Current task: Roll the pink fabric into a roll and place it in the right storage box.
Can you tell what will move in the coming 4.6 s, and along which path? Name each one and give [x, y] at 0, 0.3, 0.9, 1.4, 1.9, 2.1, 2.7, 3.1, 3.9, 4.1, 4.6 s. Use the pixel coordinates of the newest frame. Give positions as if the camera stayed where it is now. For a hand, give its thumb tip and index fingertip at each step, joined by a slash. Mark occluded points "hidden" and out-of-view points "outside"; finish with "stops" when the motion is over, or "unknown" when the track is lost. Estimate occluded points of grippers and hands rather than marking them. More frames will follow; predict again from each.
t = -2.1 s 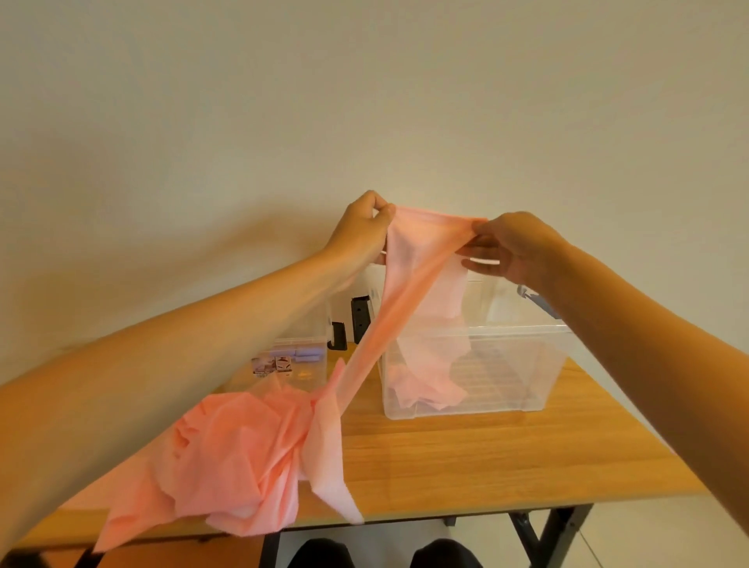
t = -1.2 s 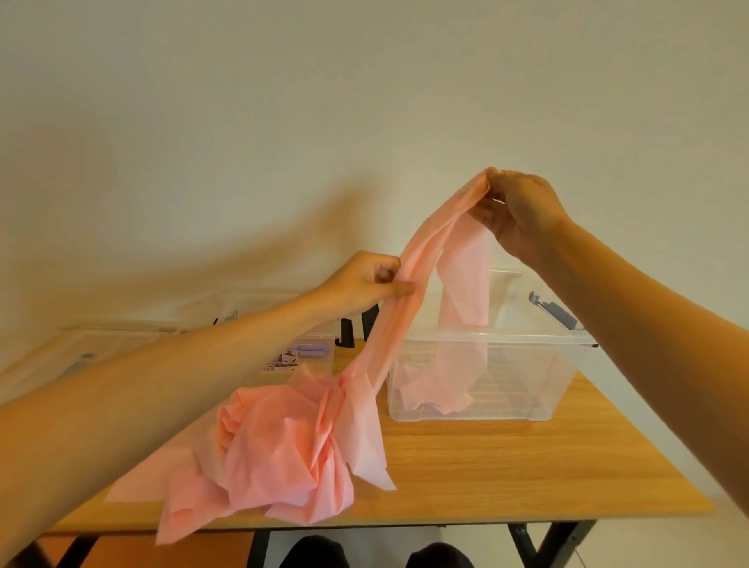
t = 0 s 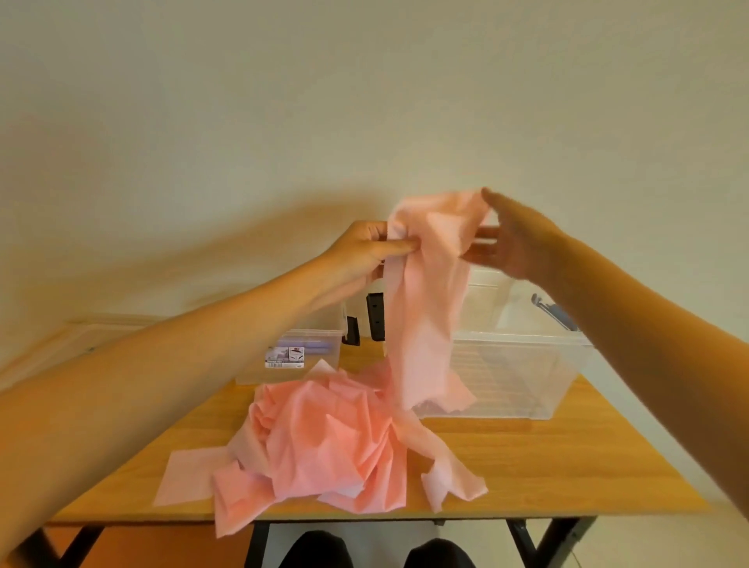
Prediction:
pink fabric strip: [426, 287] [419, 326] [468, 342] [474, 362] [438, 364] [433, 381] [422, 425] [431, 460] [433, 471] [445, 475] [445, 470]
left hand: [416, 247]/[421, 245] [432, 243]/[437, 248] [457, 348]/[455, 337] [486, 415]/[497, 437] [432, 404]/[444, 380] [420, 415]/[442, 381] [405, 452]/[425, 412] [372, 483]/[358, 447] [347, 561]/[373, 487] outside/[383, 504] [371, 542]/[365, 532]
right hand: [477, 196]/[465, 212] [475, 252]/[434, 312] [478, 277]/[500, 246] [479, 290]/[500, 262] [481, 290]/[503, 268] [472, 309]/[485, 290] [450, 456]/[479, 397] [458, 493]/[491, 436] outside/[484, 557] outside/[484, 551] [499, 555]/[495, 556]

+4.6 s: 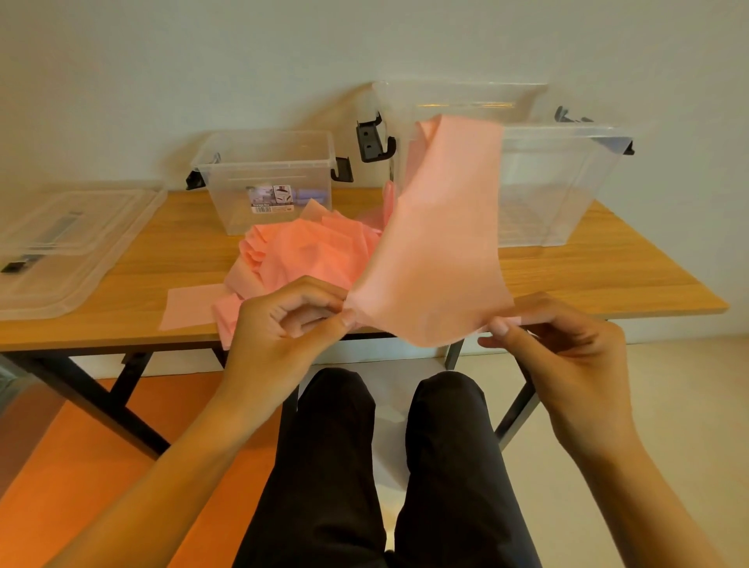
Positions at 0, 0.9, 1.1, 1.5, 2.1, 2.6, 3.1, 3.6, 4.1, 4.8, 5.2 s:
pink fabric strip: [439, 246] [441, 234] [441, 234] [437, 235] [441, 230] stops
left hand: [361, 320]/[355, 314] [359, 306]/[348, 319] [359, 309]/[346, 314] [349, 304]/[369, 311] [372, 323]/[381, 303] [366, 321]/[375, 309] [367, 306]/[368, 301] [373, 318]/[370, 319] [379, 314]/[373, 315] [371, 286]/[355, 290] [375, 322]/[375, 303]
right hand: [496, 316]/[492, 323] [494, 312]/[499, 321] [495, 304]/[501, 316] [490, 306]/[514, 306] [488, 326]/[491, 300] [505, 309]/[504, 295] [486, 333]/[492, 304] [499, 324]/[497, 320] [502, 320]/[515, 321] [502, 325]/[492, 313] [494, 337]/[494, 308]

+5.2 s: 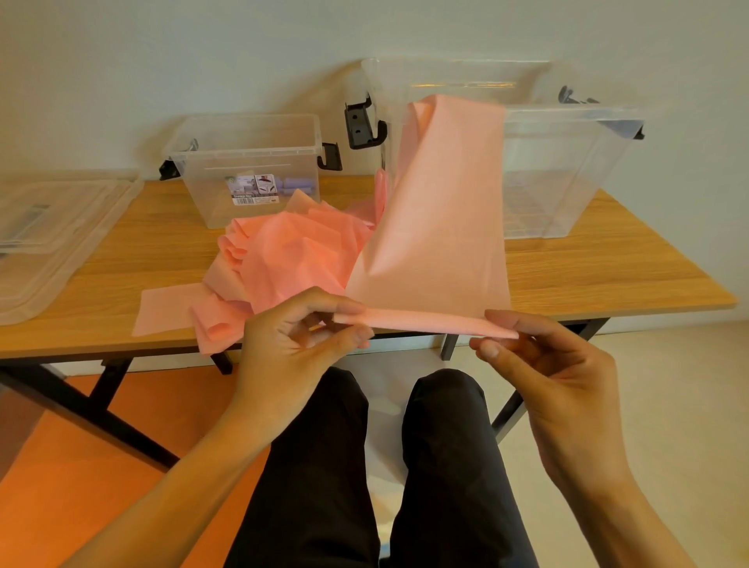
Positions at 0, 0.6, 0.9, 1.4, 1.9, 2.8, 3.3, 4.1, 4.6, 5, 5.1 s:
pink fabric strip: [441, 232] [443, 232] [444, 229] [442, 226] [447, 223] [449, 226] [456, 229] [443, 224] [447, 225] [452, 227] [453, 227]
left hand: [364, 331]/[364, 310] [368, 319]/[363, 328] [368, 307]/[352, 307] [363, 313]/[371, 298] [371, 316]/[381, 303] [381, 318]/[371, 324] [384, 321]/[396, 299] [379, 317]/[378, 308] [372, 313]/[375, 324] [380, 318]/[386, 312] [387, 328]/[387, 312]
right hand: [496, 349]/[496, 314] [507, 325]/[494, 326] [508, 314]/[513, 300] [507, 320]/[497, 303] [507, 312]/[497, 310] [521, 306]/[510, 310] [528, 305]/[517, 302] [511, 322]/[504, 303] [507, 313]/[500, 310] [523, 304]/[505, 308] [527, 300]/[510, 311]

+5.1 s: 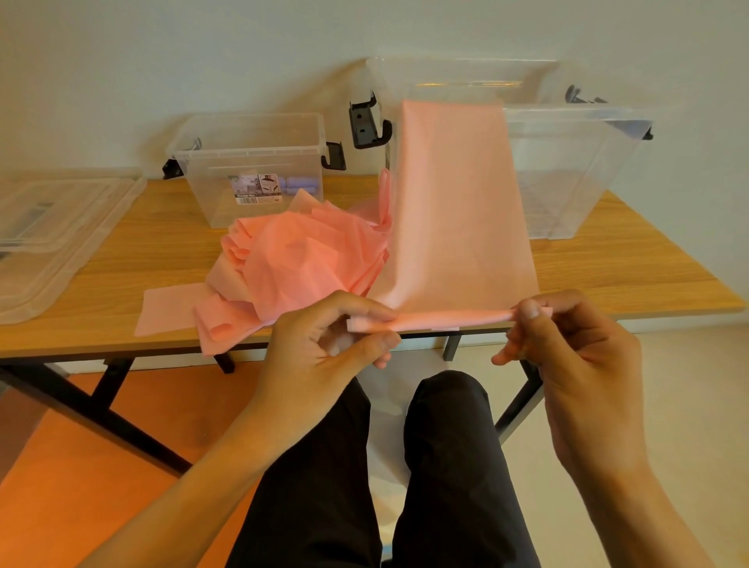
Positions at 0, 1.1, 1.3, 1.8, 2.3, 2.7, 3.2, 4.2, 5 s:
left hand: [392, 331]/[392, 315] [379, 300]/[381, 308] [381, 311]/[380, 321] [384, 330]/[359, 330] [401, 340]/[395, 319] [395, 319]/[390, 324] [390, 326]/[397, 318] [401, 318]/[404, 316] [410, 328]/[406, 319]
right hand: [535, 303]/[516, 315] [523, 302]/[510, 306] [520, 303]/[520, 314] [522, 329]/[521, 318] [548, 320]/[526, 331] [546, 322]/[545, 312] [547, 321]/[528, 335] [554, 323]/[533, 309] [561, 325]/[548, 333]

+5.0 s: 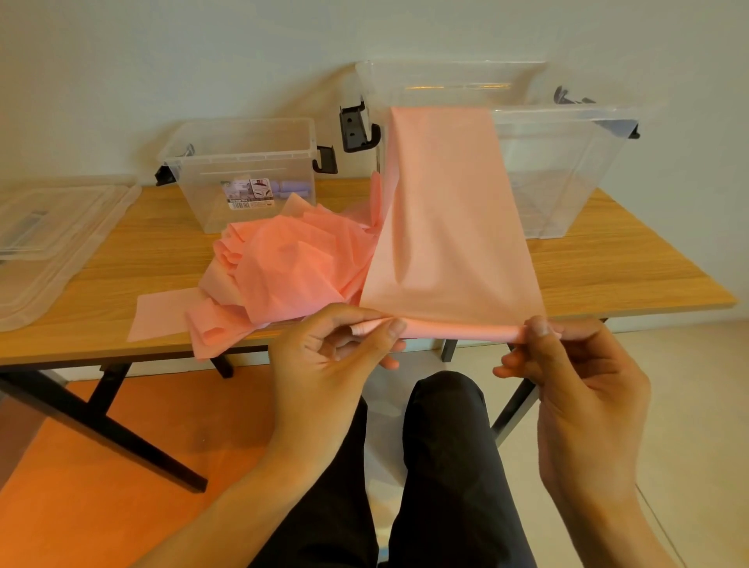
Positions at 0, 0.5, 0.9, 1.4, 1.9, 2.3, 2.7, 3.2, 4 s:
left hand: [396, 328]/[392, 319] [397, 344]/[388, 329] [405, 327]/[395, 325] [402, 317]/[400, 329] [404, 324]/[401, 310] [408, 309]/[416, 303] [399, 337]/[395, 313] [389, 317]/[378, 298] [382, 325]/[382, 329]
right hand: [544, 323]/[532, 330] [530, 348]/[522, 331] [534, 343]/[528, 320] [553, 315]/[533, 327] [540, 322]/[526, 321] [542, 322]/[524, 325] [535, 330]/[517, 326] [523, 330]/[508, 327] [532, 313]/[514, 322]

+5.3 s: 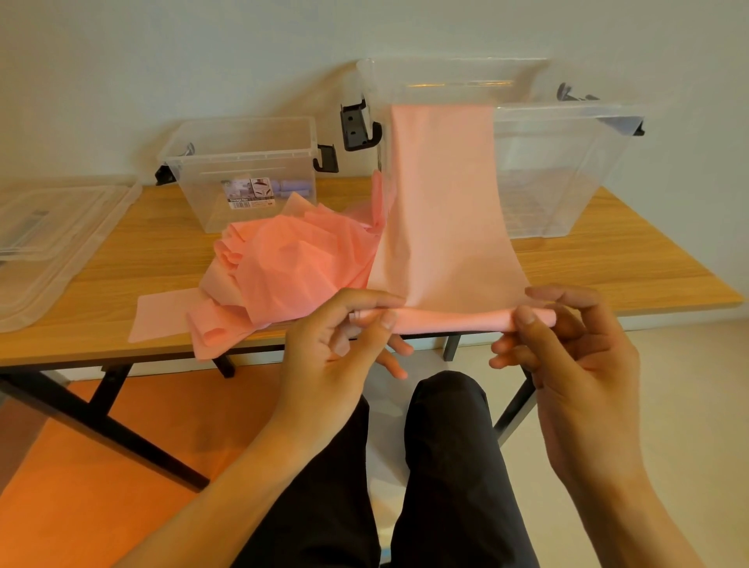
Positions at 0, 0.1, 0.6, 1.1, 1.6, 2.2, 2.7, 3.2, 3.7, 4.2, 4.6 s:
pink fabric strip: [446, 232] [446, 231] [439, 227] [432, 225] [439, 228] [448, 227] [452, 225] [452, 220] [460, 220] [462, 227] [469, 228]
left hand: [391, 315]/[399, 302] [401, 322]/[403, 303] [380, 309]/[386, 315] [376, 309]/[386, 294] [378, 308]/[390, 319] [412, 325]/[412, 303] [404, 315]/[407, 305] [388, 310]/[392, 297] [393, 308]/[394, 293] [396, 309]/[396, 323] [406, 313]/[413, 285]
right hand: [526, 316]/[521, 303] [529, 315]/[517, 308] [530, 313]/[510, 292] [519, 309]/[493, 293] [508, 316]/[496, 289] [526, 314]/[522, 294] [510, 315]/[507, 310] [520, 312]/[518, 285] [550, 302]/[534, 304] [546, 299]/[545, 298] [561, 302]/[541, 320]

